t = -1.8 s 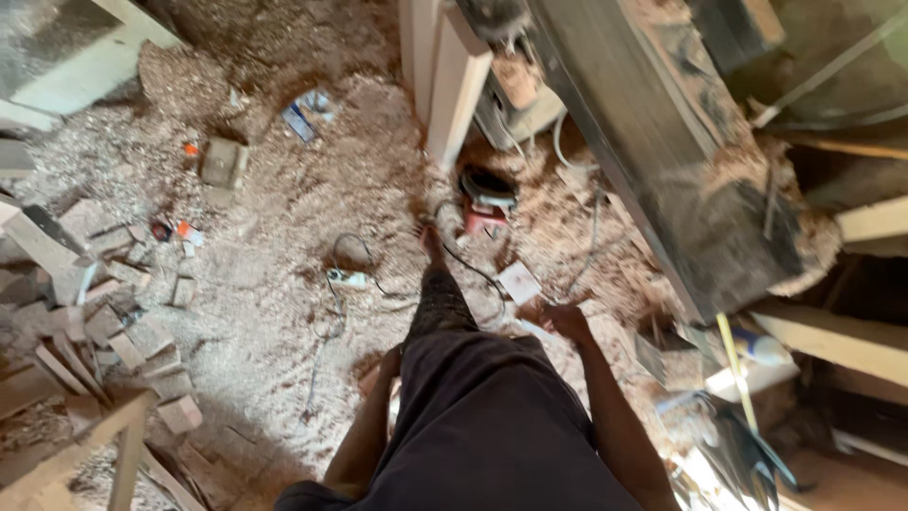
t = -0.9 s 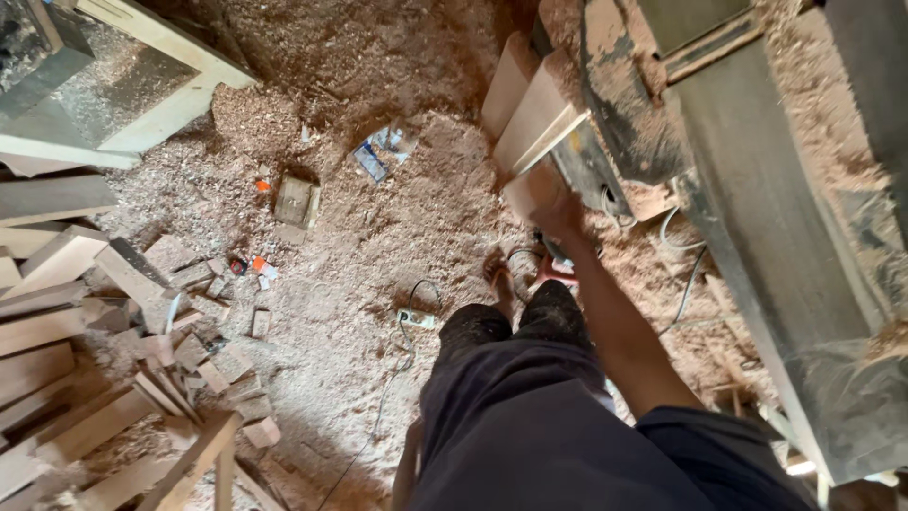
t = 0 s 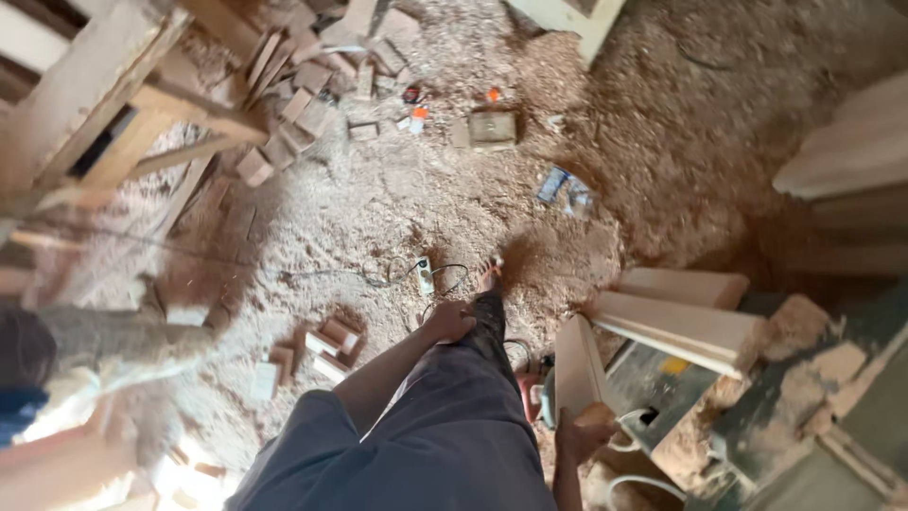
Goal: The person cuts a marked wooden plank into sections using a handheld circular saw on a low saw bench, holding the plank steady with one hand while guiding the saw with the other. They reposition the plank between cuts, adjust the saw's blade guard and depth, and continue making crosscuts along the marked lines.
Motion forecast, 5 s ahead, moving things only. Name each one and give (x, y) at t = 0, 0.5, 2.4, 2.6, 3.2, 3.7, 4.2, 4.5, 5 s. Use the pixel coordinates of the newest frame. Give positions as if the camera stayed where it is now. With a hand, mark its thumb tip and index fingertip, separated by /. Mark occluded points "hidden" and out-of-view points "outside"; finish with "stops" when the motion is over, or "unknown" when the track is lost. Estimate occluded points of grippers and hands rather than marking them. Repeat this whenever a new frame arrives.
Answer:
marked wooden plank: (579, 372) (577, 331) (647, 276) (648, 274) (662, 280) (701, 279) (852, 260) (884, 308) outside
left hand: (482, 321)/(474, 315) (476, 262)/(471, 259) unknown
right hand: (565, 389)/(633, 412) (582, 322)/(626, 324) (647, 279)/(659, 292) (647, 274)/(661, 288) (657, 301)/(691, 309) (674, 288)/(703, 292) (790, 368)/(801, 400) (703, 417)/(699, 437) outside

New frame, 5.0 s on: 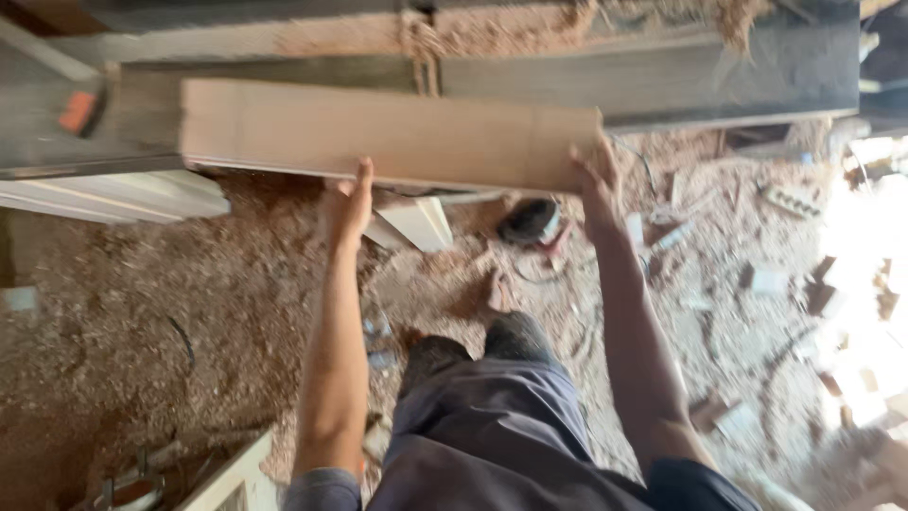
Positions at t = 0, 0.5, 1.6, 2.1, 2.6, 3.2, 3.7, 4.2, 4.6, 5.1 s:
marked wooden plank: (390, 135) (375, 156) (418, 181) (392, 127) stops
red handheld circular saw: (533, 229) (533, 229) hidden (642, 311) (655, 310) (557, 284) (500, 287) (494, 307) (489, 322) (488, 316)
left hand: (373, 162)/(369, 196) (465, 188)/(396, 130) (489, 211)/(416, 141) (468, 161)/(439, 150) outside outside (491, 345)/(508, 291) (488, 372)/(508, 343) (472, 404)/(504, 372) (479, 378)/(514, 347)
right hand: (576, 149)/(587, 125) (545, 280)/(546, 281) (514, 264)/(510, 244) (632, 309)/(640, 303) (644, 332)/(654, 302) (547, 366)/(520, 320) (499, 380)/(488, 366) (584, 314)/(573, 358) (573, 375)/(603, 399) (573, 367)/(595, 375)

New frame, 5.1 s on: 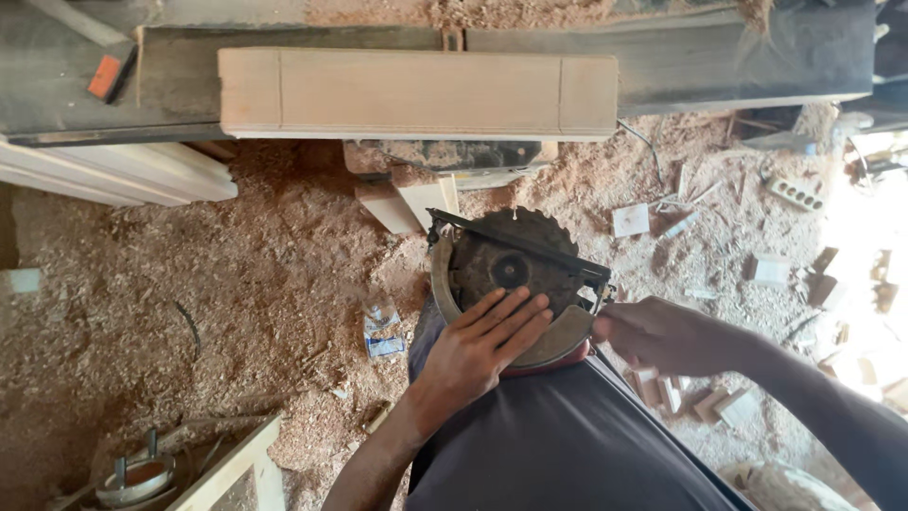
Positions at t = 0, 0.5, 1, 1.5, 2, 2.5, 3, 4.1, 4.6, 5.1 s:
red handheld circular saw: (514, 288) (528, 289) (541, 284) (561, 275) (547, 276) (545, 261) (535, 254) (540, 228) (541, 216) (524, 224)
left hand: (508, 346)/(547, 312) (516, 344)/(561, 313) (523, 331)/(573, 304) (546, 316)/(591, 290) (543, 326)/(589, 287) (528, 305)/(574, 278) (527, 293)/(567, 267) (527, 263)/(571, 242) (526, 252)/(566, 235) (510, 261)/(544, 245)
right hand: (601, 337)/(621, 346) (593, 351)/(616, 284) (597, 337)/(626, 281) (619, 320)/(651, 268) (618, 288)/(625, 252) (637, 246)/(638, 225) (661, 259)/(679, 197) (610, 261)/(619, 254) (607, 272)/(617, 261) (595, 291)/(573, 304)

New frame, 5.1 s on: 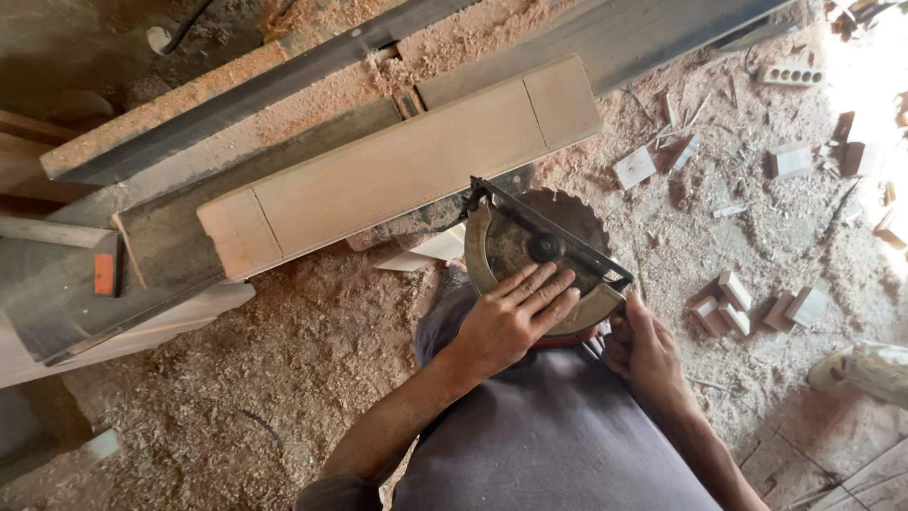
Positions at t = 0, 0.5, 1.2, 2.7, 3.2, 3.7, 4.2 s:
marked wooden plank: (404, 165) (404, 165) (404, 165) (448, 163) (492, 131) (595, 117) (612, 102)
red handheld circular saw: (542, 264) (555, 268) (628, 187) (660, 155) (622, 89) (621, 98) (619, 97)
left hand: (546, 314)/(573, 288) (563, 322)/(587, 294) (671, 233)/(682, 213) (414, 240)/(407, 158) (472, 142)/(465, 120) (503, 119)/(506, 104) (524, 109)/(527, 110)
right hand: (637, 301)/(618, 316) (642, 314)/(632, 331) (623, 297)/(614, 267) (635, 217)/(664, 163) (556, 117)/(584, 78) (566, 78)/(565, 101) (566, 64)/(565, 98)

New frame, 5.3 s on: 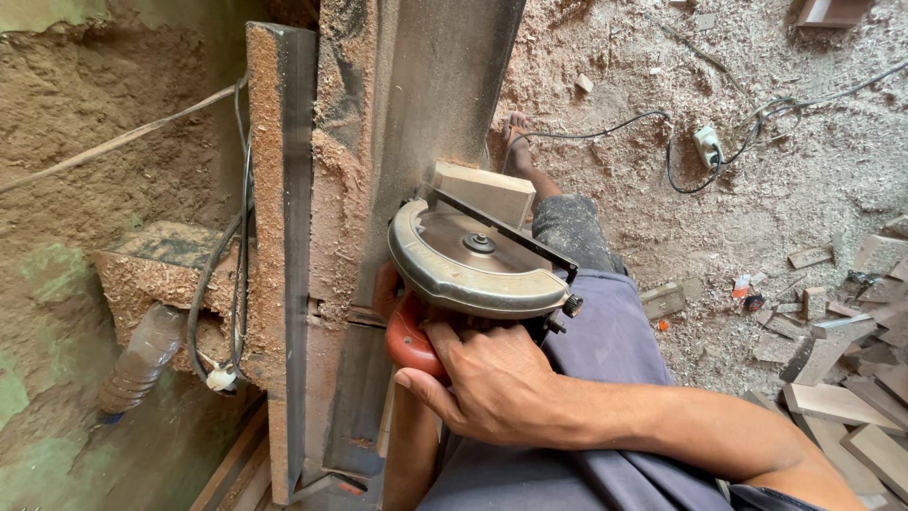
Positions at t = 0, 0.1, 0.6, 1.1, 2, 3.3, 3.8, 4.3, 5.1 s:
red handheld circular saw: (472, 273) (472, 271) (462, 267) (478, 277) (467, 268) (452, 260) (457, 258) (467, 262) (492, 269)
left hand: (389, 274)/(420, 251) (389, 272)/(420, 249) (388, 273)/(421, 252) (400, 285)/(431, 263) (397, 273)/(419, 253) (379, 311)/(402, 270) (382, 296)/(404, 261) (399, 270)/(424, 249) (405, 255)/(394, 240)
right hand: (405, 380)/(440, 335) (403, 379)/(439, 335) (393, 371)/(425, 329) (412, 387)/(445, 340) (405, 375)/(435, 328) (378, 359)/(418, 321) (385, 361)/(424, 334) (413, 370)/(434, 327) (459, 380)/(468, 330)

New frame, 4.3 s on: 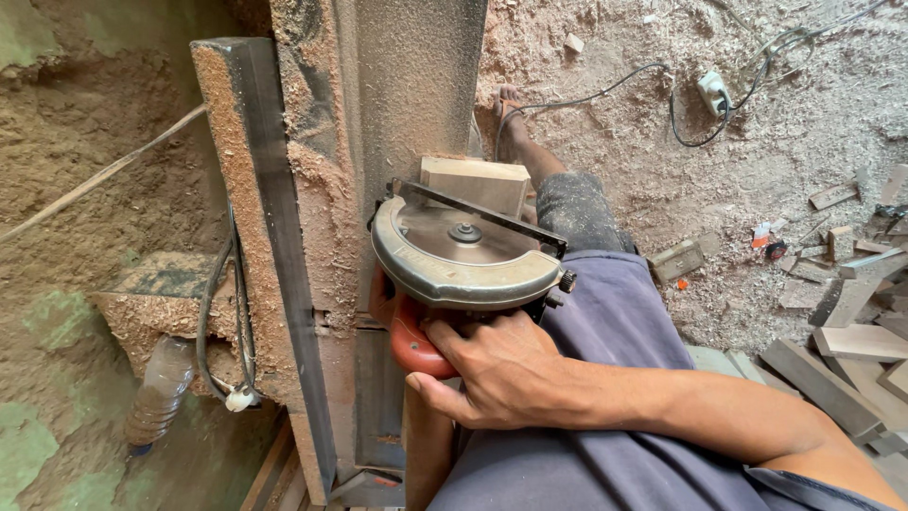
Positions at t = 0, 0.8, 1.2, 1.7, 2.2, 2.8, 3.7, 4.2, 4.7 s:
marked wooden plank: (472, 186) (469, 177) (469, 185) (469, 207) stops
red handheld circular saw: (461, 264) (488, 269) (498, 299) (480, 314) (476, 311) (473, 308) (468, 304) (460, 300) (457, 298)
left hand: (396, 276)/(418, 251) (402, 258)/(389, 243) (445, 303)/(436, 280) (426, 312)/(438, 289) (425, 314)/(439, 289) (415, 307)/(427, 280) (405, 304)/(417, 277) (399, 303)/(413, 275) (398, 302)/(412, 275)
right hand: (418, 384)/(436, 335) (467, 388)/(471, 334) (455, 435)/(466, 359) (430, 437)/(455, 380) (423, 431)/(451, 379) (422, 425)/(440, 364) (421, 421)/(444, 371) (413, 415)/(434, 360) (409, 413)/(434, 359)

